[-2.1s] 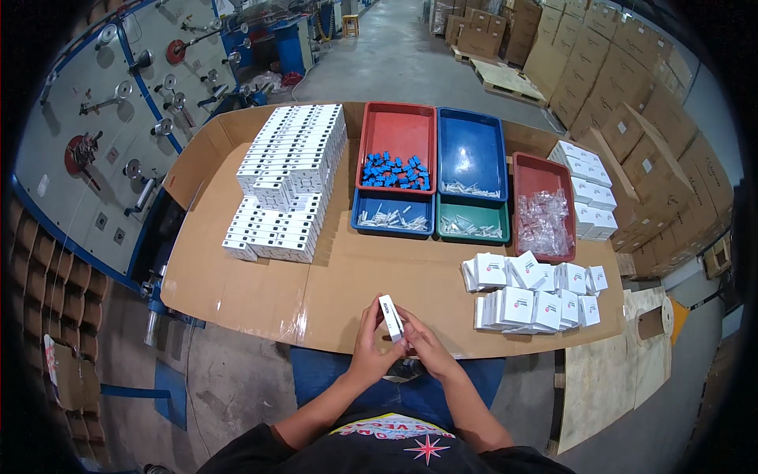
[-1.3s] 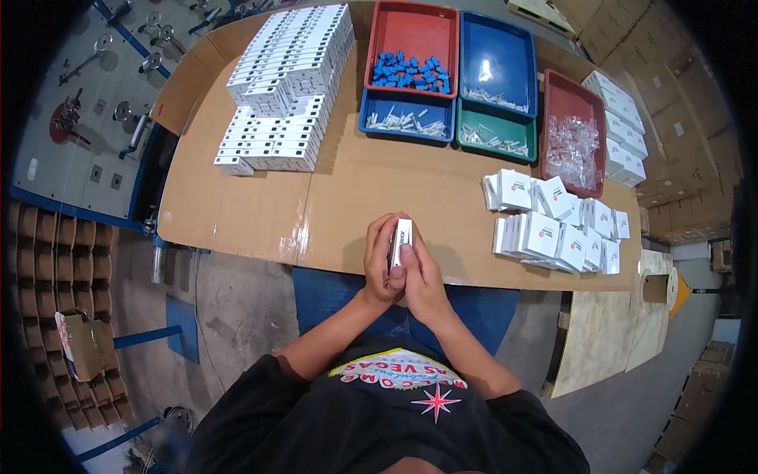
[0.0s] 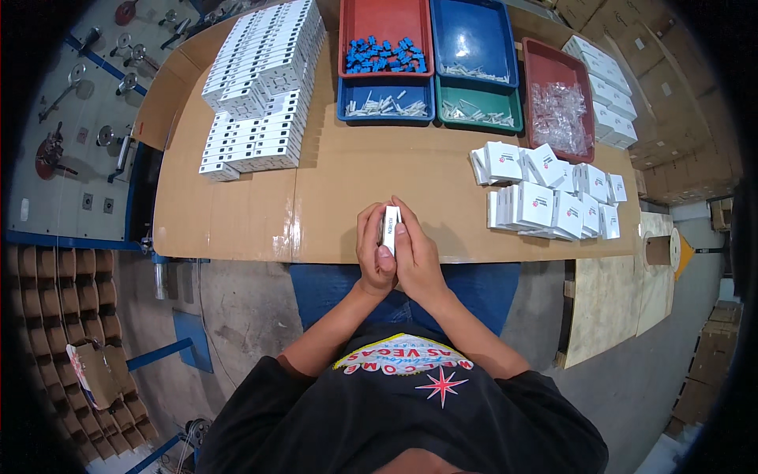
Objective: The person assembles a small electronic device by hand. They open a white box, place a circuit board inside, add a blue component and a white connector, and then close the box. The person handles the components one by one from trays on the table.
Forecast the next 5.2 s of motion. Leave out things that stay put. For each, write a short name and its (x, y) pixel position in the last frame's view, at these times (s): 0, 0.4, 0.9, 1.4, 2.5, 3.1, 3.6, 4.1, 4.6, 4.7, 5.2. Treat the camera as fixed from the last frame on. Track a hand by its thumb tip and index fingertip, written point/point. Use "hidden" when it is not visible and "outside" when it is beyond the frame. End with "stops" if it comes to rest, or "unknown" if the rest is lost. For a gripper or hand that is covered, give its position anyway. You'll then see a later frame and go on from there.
white plastic box base: (386, 231) (391, 233) (358, 222) (385, 197) stops
white square box cover: (393, 229) (398, 231) (422, 215) (439, 197) stops
small clear plastic bag: hidden hidden hidden hidden hidden (565, 135) (447, 199) (396, 209) (383, 233) (381, 242) (376, 246)
left hand: (386, 247)/(383, 206) (391, 252)/(388, 208) (323, 215)/(347, 192) (367, 209)/(342, 187) (384, 223)/(358, 188) (377, 220)/(357, 190) (440, 200)/(445, 184) (379, 200)/(395, 197) (386, 228)/(382, 225) (384, 235)/(379, 233) (381, 240)/(380, 235)
right hand: (401, 226)/(398, 199) (408, 224)/(402, 206) (439, 204)/(434, 193) (447, 204)/(461, 186) (568, 128)/(568, 134) (565, 137)/(564, 133) (465, 204)/(461, 196) (452, 193)/(447, 188) (494, 81)/(493, 79) stops

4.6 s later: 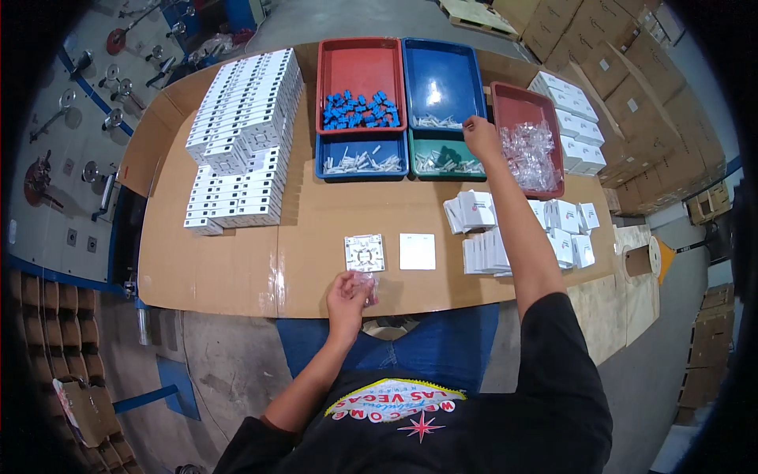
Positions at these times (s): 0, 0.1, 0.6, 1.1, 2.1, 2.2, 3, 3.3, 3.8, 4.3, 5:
small clear plastic bag: (365, 287) (364, 295) (359, 298) (360, 296) (361, 292) (359, 290) (386, 269) (384, 274) (378, 279) (350, 269) (349, 269)
small metal screw: hidden hidden hidden hidden hidden (459, 119) (406, 247) (392, 264) hidden hidden hidden
left hand: (368, 281)/(363, 279) (367, 288)/(361, 287) (363, 293)/(362, 288) (364, 289)/(364, 288) (365, 286)/(365, 283) (364, 285)/(363, 280) (384, 266)/(389, 258) (385, 270)/(387, 260) (376, 274)/(378, 267) (350, 269)/(349, 263) (351, 269)/(349, 262)
right hand: (466, 129)/(465, 126) (467, 125)/(463, 123) (466, 122)/(464, 121) (456, 130)/(461, 128) (458, 120)/(463, 123) (459, 119)/(462, 121) (414, 245)/(414, 238) (401, 263)/(400, 260) (398, 262)/(395, 261) (366, 165)/(364, 162) (364, 157)/(362, 155)

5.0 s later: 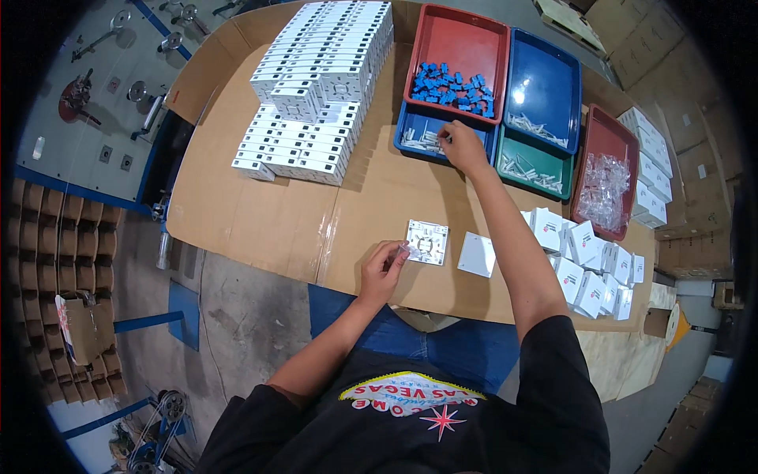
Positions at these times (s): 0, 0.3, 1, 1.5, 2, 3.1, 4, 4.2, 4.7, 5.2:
white wall plug: (441, 139) (457, 155) (409, 242) (405, 242) hidden hidden hidden hidden hidden hidden
right hand: (443, 138)/(441, 134) (454, 157)/(447, 151) (415, 246)/(417, 243) (414, 247)/(411, 241) (413, 255)/(415, 250) (526, 174)/(522, 172) (503, 189)/(505, 185) (450, 229)/(450, 225) (516, 173)/(518, 171) (533, 172)/(533, 169)

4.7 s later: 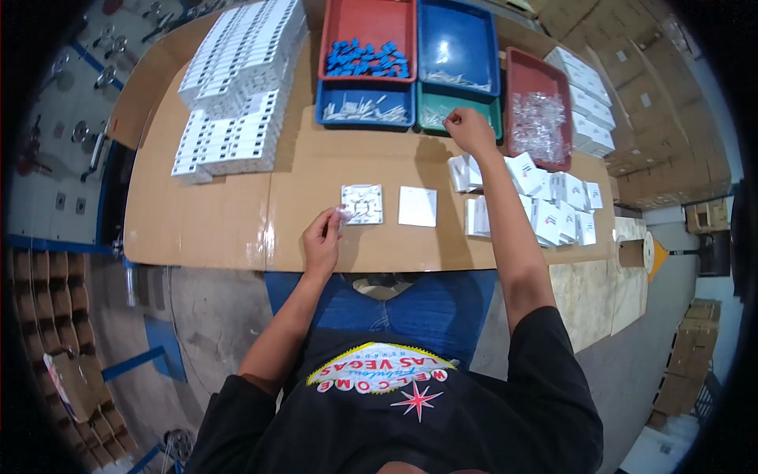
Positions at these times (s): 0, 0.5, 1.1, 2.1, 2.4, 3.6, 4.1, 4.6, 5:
small metal screw: hidden hidden (458, 125) (357, 208) (349, 210) hidden hidden hidden hidden
left hand: (335, 214)/(341, 208) (338, 217)/(343, 213) (339, 216)/(343, 212) (346, 216)/(350, 209) (345, 216)/(348, 210) (346, 224)/(346, 220) (352, 229)/(347, 227) (352, 226)/(348, 225) (348, 224)/(347, 222)
right hand: (443, 125)/(446, 123) (464, 125)/(464, 122) (461, 126)/(461, 124) (363, 211)/(366, 206) (354, 212)/(356, 207) (470, 86)/(469, 85) (463, 88)/(467, 85) (467, 77)/(470, 78) (470, 75)/(474, 79)

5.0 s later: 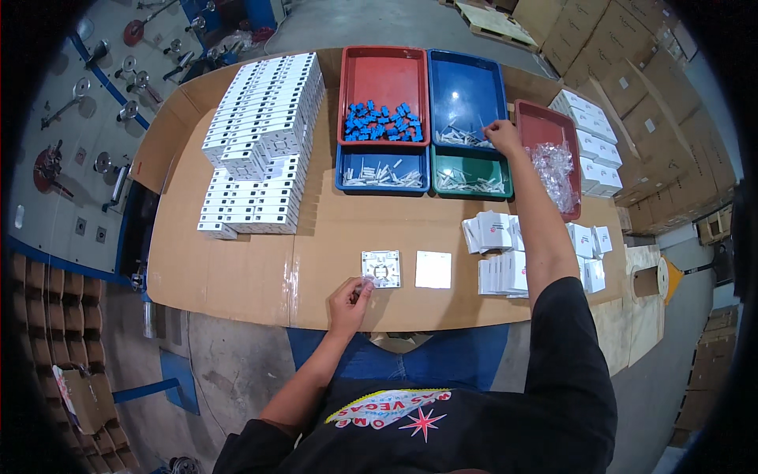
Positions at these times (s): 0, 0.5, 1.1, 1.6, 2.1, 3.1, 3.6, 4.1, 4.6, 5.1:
small metal screw: hidden hidden (480, 134) (416, 236) (371, 274) hidden hidden hidden hidden hidden
right hand: (482, 129)/(487, 132) (469, 144)/(474, 141) (477, 133)/(480, 133) (423, 237)/(421, 230) (377, 278)/(376, 273) (370, 283)/(374, 279) (373, 258)/(378, 256) (418, 170)/(413, 167) (415, 177)/(413, 174) (414, 171)/(410, 161)

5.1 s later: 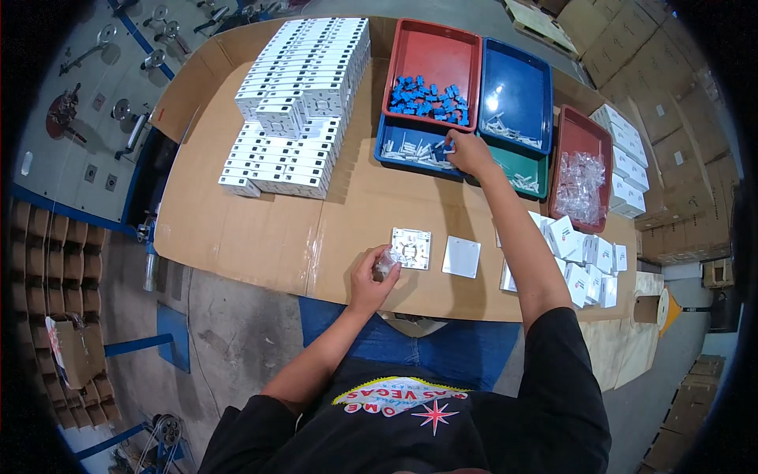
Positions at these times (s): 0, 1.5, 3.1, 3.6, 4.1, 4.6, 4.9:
small clear plastic bag: (385, 262) (425, 260) stops
white wall plug: (447, 148) (447, 230) (424, 240) hidden hidden hidden hidden
left hand: (398, 265)/(389, 247) (409, 241)/(449, 237) (410, 242)/(419, 233) (416, 246)/(420, 235) (421, 249)/(424, 237) (415, 246)/(417, 234) (413, 247)/(415, 235)
right hand: (452, 155)/(450, 145) (464, 222)/(469, 211) (430, 241)/(433, 231) (439, 256)/(444, 248) (446, 254)/(444, 233) (443, 254)/(442, 248) (441, 252)/(442, 246)

